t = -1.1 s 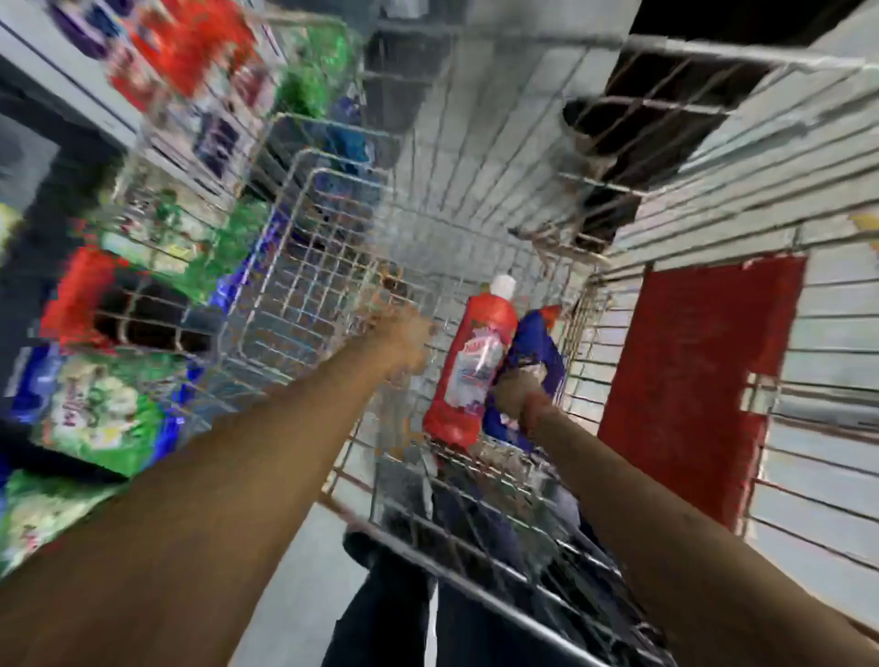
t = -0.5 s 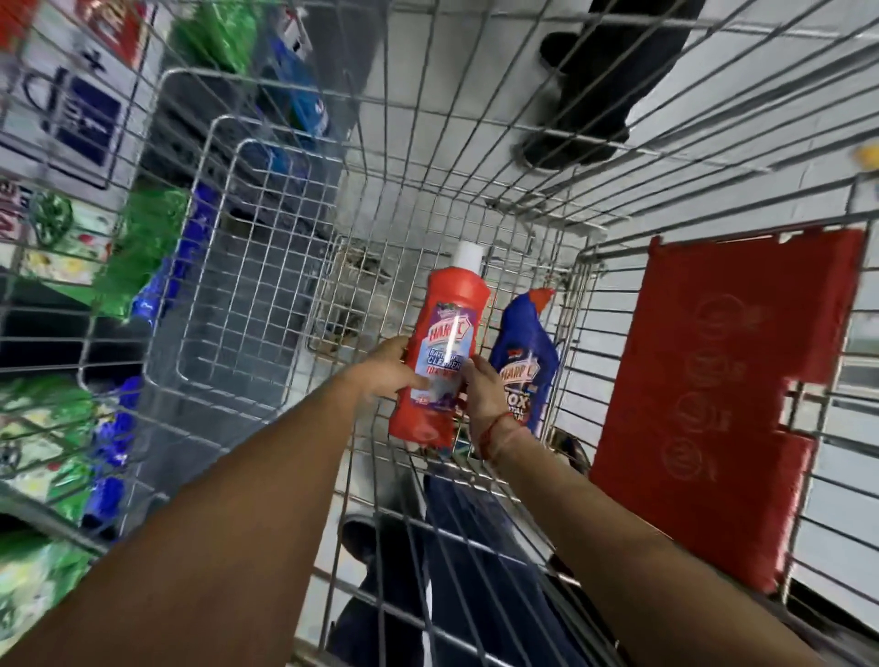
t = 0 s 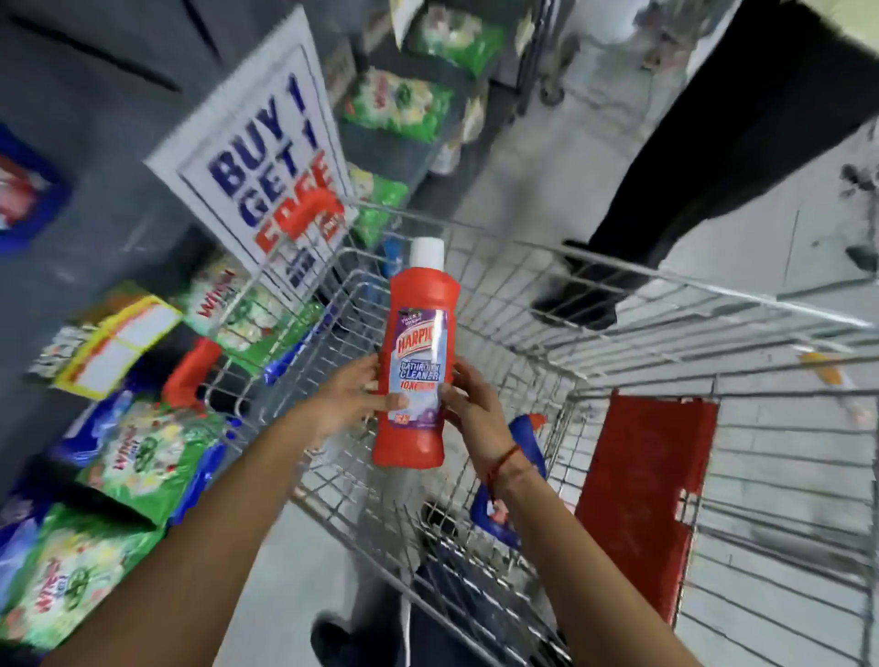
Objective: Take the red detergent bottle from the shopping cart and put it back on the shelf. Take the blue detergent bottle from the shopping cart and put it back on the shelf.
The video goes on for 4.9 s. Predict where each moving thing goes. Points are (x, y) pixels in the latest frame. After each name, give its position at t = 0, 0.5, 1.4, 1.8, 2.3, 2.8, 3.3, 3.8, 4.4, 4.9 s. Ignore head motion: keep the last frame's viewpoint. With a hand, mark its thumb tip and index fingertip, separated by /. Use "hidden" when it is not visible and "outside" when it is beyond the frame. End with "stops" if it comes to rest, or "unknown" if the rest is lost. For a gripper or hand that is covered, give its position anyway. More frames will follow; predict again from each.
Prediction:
red Harpic bottle with white cap: (416, 360) (43, 343) hidden hidden hidden hidden hidden hidden hidden hidden
blue Harpic bottle with orange cap: (511, 481) (511, 481) (511, 481) (511, 481) (511, 481) (511, 481) (511, 481) (512, 469) (480, 437) (320, 293)
left hand: (404, 405)/(409, 367) (106, 426)/(55, 368) unknown
right hand: (439, 393)/(434, 364) (148, 361)/(110, 312) unknown

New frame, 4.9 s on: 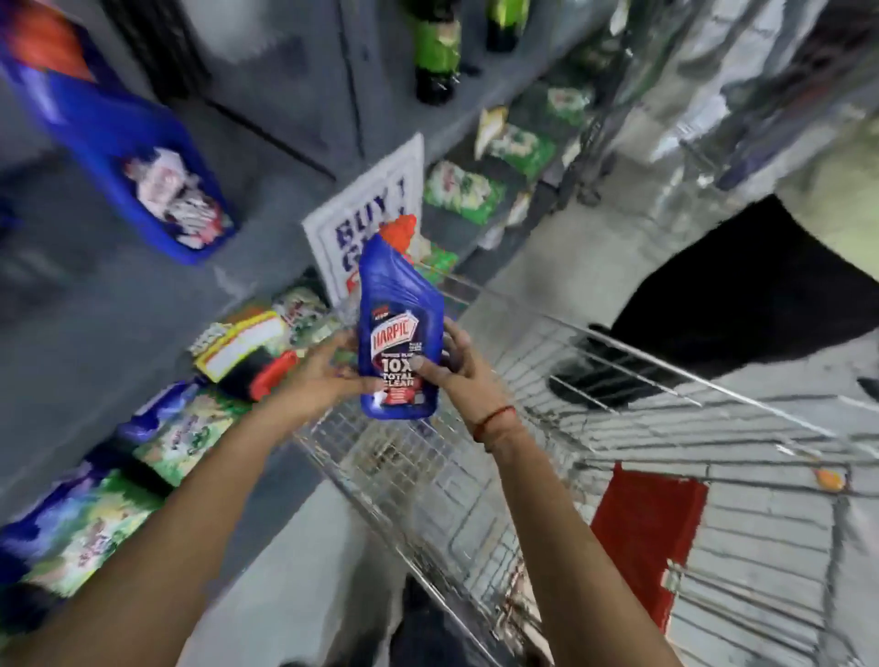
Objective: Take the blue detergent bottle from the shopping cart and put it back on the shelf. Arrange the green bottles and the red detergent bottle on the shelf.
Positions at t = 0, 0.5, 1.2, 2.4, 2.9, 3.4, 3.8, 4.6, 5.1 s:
blue Harpic bottle with orange cap: (398, 330) outside outside outside outside stops
blue Harpic bottle with orange cap: (130, 154) (130, 154) (130, 154) (153, 160) (169, 176) (169, 176) (169, 176) (169, 176) hidden
left hand: (376, 388)/(370, 337) (34, 372)/outside outside (48, 356)/outside outside outside outside outside unknown
right hand: (412, 369)/(427, 325) (66, 326)/(57, 247) (24, 313)/(8, 256) (138, 255)/(198, 187) (175, 284)/(206, 235) outside outside outside outside

